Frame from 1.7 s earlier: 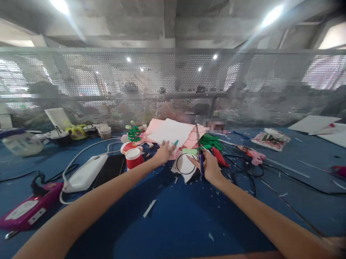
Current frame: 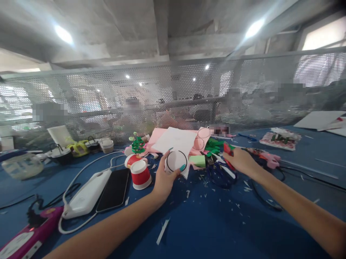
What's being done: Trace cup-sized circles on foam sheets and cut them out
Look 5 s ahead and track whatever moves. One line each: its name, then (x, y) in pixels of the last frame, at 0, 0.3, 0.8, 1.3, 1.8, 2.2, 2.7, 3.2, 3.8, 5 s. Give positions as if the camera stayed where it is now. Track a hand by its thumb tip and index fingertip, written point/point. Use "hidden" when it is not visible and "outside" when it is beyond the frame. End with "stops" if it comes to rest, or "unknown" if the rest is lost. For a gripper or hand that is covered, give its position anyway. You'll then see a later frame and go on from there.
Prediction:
red and black scissors: (228, 151) (214, 159) (209, 164) (207, 162) (210, 155) (209, 158) (210, 157) (206, 164) (203, 172) (200, 175)
left hand: (181, 168)/(170, 151) (177, 164)/(166, 152) (178, 164)/(167, 152) (177, 165)/(167, 152) (180, 169)/(165, 150) (183, 171)/(173, 156) (183, 168)/(175, 158) stops
right hand: (222, 154)/(230, 160) (212, 155)/(209, 156) (206, 162)/(202, 163) (208, 160)/(206, 167) (212, 152)/(210, 160) (210, 157)/(208, 157) (209, 157)/(211, 162) (204, 160)/(205, 173) (203, 165)/(204, 180) (200, 168)/(207, 186)

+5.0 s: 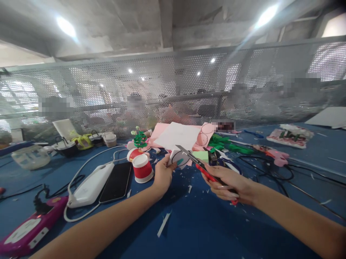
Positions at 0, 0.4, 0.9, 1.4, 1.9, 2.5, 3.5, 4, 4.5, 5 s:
white foam piece with traced circle: (180, 158) (182, 157) (184, 160) (184, 158) (185, 158) (185, 161) stops
red and black scissors: (204, 170) (207, 164) (207, 163) (208, 163) (208, 169) (208, 171) (207, 172) stops
left hand: (180, 162)/(179, 154) (180, 162)/(175, 152) (182, 161)/(178, 149) (182, 162)/(177, 149) (183, 163)/(179, 154) (183, 166)/(183, 158) (181, 166)/(182, 157) (182, 166)/(183, 158) (182, 167)/(184, 159) (183, 168)/(186, 161)
right hand: (203, 163)/(210, 182) (210, 155)/(208, 176) (204, 164)/(201, 166) (206, 158)/(204, 170) (205, 159)/(206, 177) (205, 162)/(208, 177) (202, 163)/(206, 178) (202, 164)/(205, 180) stops

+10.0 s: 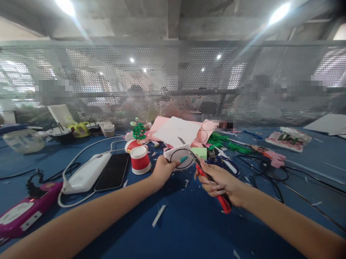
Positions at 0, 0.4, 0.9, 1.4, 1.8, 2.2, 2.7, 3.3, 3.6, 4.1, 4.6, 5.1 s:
red and black scissors: (203, 172) (205, 173) (207, 174) (210, 162) (205, 171) (206, 171) (206, 173) (207, 171) (206, 172) stops
right hand: (199, 161)/(197, 176) (200, 161)/(200, 178) (199, 162)/(201, 178) (206, 151)/(205, 165) (200, 160)/(198, 176) (201, 160)/(199, 175) (201, 160)/(200, 175) (202, 159)/(201, 174) (201, 161)/(200, 176) (201, 161)/(200, 176) (200, 162)/(199, 178) (198, 163)/(199, 179)

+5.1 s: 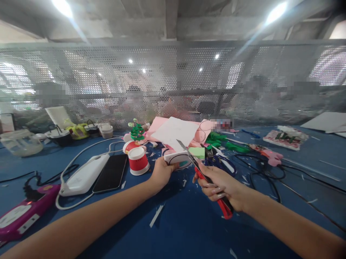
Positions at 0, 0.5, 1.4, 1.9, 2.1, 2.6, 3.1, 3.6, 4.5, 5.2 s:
left hand: (182, 165)/(182, 157) (183, 166)/(184, 160) (181, 163)/(179, 155) (184, 167)/(185, 161) (185, 166)/(186, 161) (184, 163)/(182, 161) (181, 160)/(178, 157) (185, 168)/(184, 165) (183, 164)/(181, 161) (185, 168)/(183, 169)

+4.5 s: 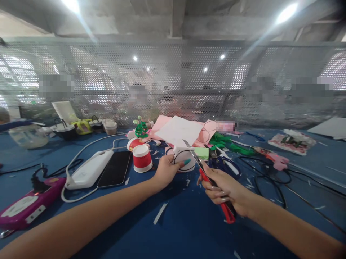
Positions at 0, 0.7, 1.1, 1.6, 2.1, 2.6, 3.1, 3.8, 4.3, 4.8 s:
red and black scissors: (207, 176) (208, 177) (207, 168) (204, 173) (208, 173) (207, 173) (204, 174) (207, 176) (208, 174) (203, 173)
left hand: (188, 163)/(186, 160) (190, 167)/(187, 168) (190, 161)/(187, 155) (185, 157)/(183, 154) (188, 164)/(188, 161) (191, 165)/(190, 161) (185, 158)/(183, 156) (189, 165)/(189, 161) (192, 168)/(192, 162) (189, 163)/(187, 157)
right hand: (202, 163)/(200, 180) (202, 163)/(202, 179) (204, 155)/(203, 173) (202, 160)/(198, 176) (203, 160)/(201, 177) (203, 160)/(201, 176) (200, 162)/(198, 176) (203, 162)/(200, 180) (203, 160)/(202, 176) (201, 158)/(197, 176)

